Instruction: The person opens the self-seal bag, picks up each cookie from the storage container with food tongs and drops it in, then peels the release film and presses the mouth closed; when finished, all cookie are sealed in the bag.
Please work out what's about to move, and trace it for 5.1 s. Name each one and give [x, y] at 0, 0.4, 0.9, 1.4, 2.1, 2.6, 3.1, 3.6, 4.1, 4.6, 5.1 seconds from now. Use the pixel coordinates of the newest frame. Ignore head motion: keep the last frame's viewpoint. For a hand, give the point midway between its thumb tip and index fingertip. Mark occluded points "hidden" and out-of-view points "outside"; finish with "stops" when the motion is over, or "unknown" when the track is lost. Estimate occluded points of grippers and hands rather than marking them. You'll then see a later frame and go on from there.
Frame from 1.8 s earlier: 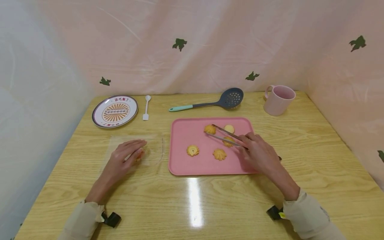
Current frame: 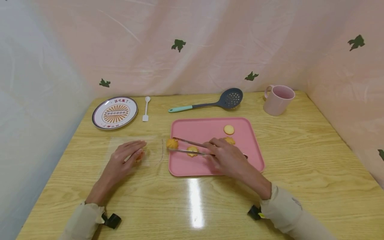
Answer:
metal food tongs: [200, 149] [192, 151] [182, 152] [173, 152] [168, 153] [181, 152] [199, 147] [220, 143] [239, 141] [253, 141] [257, 143]
golden flower-shaped cookie: [172, 144] [165, 148] [155, 150] [147, 150] [145, 150] stops
right hand: [203, 152] [196, 154] [187, 155] [177, 154] [170, 154] [185, 154] [202, 149] [223, 146] [244, 144] [257, 144] [260, 146]

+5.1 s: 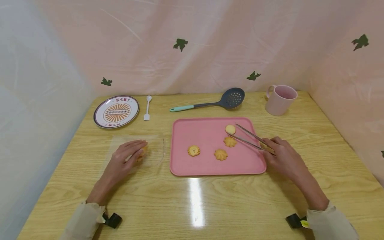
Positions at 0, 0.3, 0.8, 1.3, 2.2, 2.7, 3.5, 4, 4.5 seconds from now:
metal food tongs: [259, 143] [258, 143] [257, 143] [256, 143] [249, 141] [237, 143] [218, 147] [203, 149] [187, 152]
pale round cookie: [230, 129] [230, 129] [230, 129] [230, 129] [222, 129] [209, 133] [189, 140] [174, 145] [158, 150]
right hand: [261, 146] [261, 145] [260, 144] [260, 145] [254, 144] [243, 145] [223, 149] [209, 151] [193, 153]

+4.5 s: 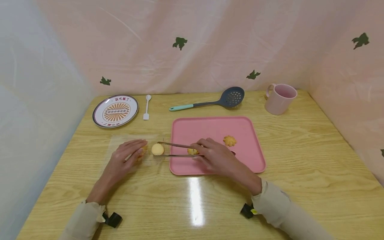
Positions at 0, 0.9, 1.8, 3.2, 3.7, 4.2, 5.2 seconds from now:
metal food tongs: [187, 151] [172, 153] [170, 153] [212, 150] [221, 152] [224, 154] [224, 154]
pale round cookie: [158, 149] [143, 153] [142, 152] hidden hidden hidden hidden
right hand: [193, 153] [175, 153] [174, 153] [217, 151] [225, 153] [229, 154] [229, 155]

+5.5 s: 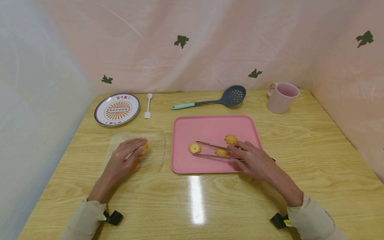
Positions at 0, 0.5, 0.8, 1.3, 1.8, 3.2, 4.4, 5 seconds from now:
metal food tongs: [225, 152] [225, 152] [225, 151] [220, 150] [209, 149] [178, 151] [171, 152] [191, 149]
scalloped cookie with dark center: [195, 148] [195, 148] [195, 147] [190, 146] [180, 145] [149, 153] [140, 158] [140, 160]
right hand: [230, 154] [230, 153] [230, 153] [226, 152] [215, 150] [185, 152] [180, 151] [196, 149]

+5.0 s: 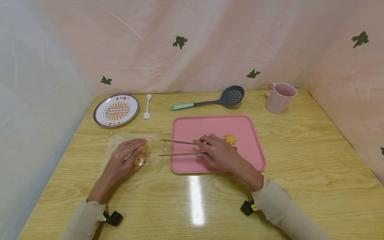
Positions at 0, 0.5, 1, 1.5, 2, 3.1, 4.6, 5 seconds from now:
metal food tongs: [190, 149] [209, 148] [225, 148] [237, 152] [244, 155] [251, 159] [235, 152] [225, 150]
golden flower-shaped cookie: [220, 152] [220, 152] [220, 152] [220, 152] [220, 152] [220, 152] [205, 148] [195, 147]
right hand: [195, 149] [213, 148] [231, 152] [244, 155] [251, 158] [257, 161] [241, 153] [231, 151]

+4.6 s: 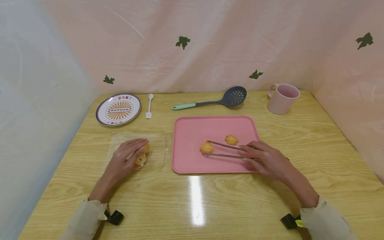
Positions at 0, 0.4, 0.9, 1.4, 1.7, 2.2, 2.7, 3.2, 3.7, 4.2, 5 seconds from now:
metal food tongs: [236, 153] [227, 150] [216, 149] [205, 148] [198, 148] [185, 150] [177, 151] [171, 152] [169, 152] [176, 152] [196, 147]
golden flower-shaped cookie: [207, 148] [197, 147] [186, 147] [175, 147] [169, 147] [155, 151] [147, 155] [143, 156] [143, 158] [148, 159] [148, 159]
right hand: [242, 154] [232, 152] [221, 151] [209, 150] [202, 149] [189, 151] [182, 150] [177, 150] [176, 151] [180, 151] [200, 148]

